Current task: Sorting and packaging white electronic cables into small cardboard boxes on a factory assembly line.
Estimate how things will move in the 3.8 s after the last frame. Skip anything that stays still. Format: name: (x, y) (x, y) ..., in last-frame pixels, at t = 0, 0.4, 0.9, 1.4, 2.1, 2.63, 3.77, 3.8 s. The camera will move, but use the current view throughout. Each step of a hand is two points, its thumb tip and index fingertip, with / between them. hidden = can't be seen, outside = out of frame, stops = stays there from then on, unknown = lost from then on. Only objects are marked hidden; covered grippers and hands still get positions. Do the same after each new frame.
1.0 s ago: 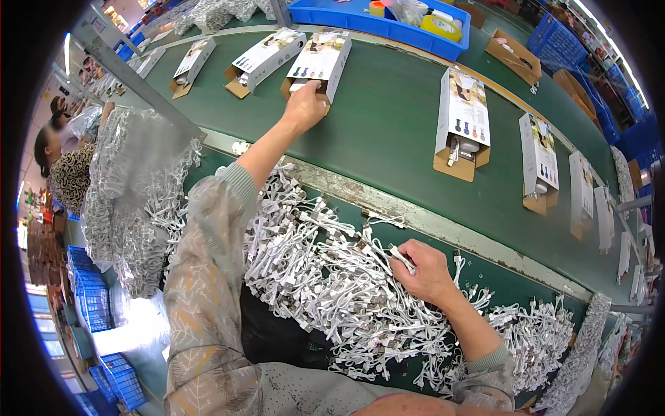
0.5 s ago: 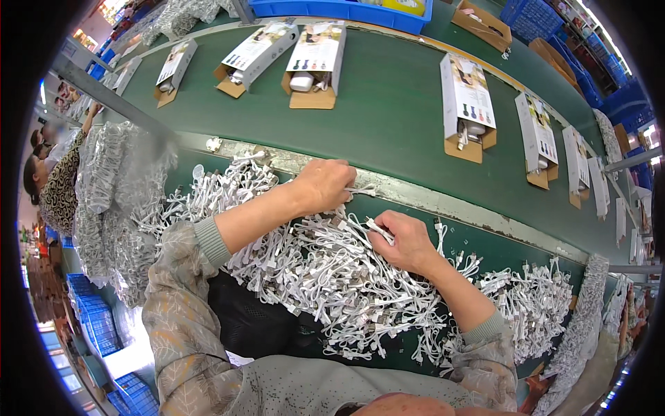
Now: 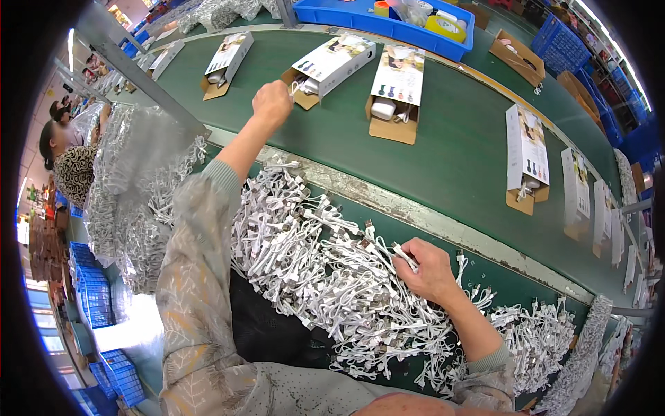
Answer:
bundled white cable: (405, 258) (406, 258) (410, 247) (381, 213) (351, 107) hidden hidden hidden
bundled white cable: hidden hidden (288, 204) (231, 178) (244, 182) (254, 194) (372, 194) (369, 195)
left hand: (292, 97)/(289, 97) (310, 104)/(310, 93) (283, 217)/(285, 196) (236, 182)/(235, 187) (246, 182)/(247, 190) (253, 193)/(265, 193) (277, 160)/(251, 146) (277, 159)/(250, 146)
right hand: (399, 260)/(407, 256) (400, 260)/(406, 255) (402, 253)/(407, 248) (384, 224)/(380, 220) (349, 107)/(351, 111) (332, 220)/(340, 208) (373, 200)/(375, 194) (372, 201)/(372, 193)

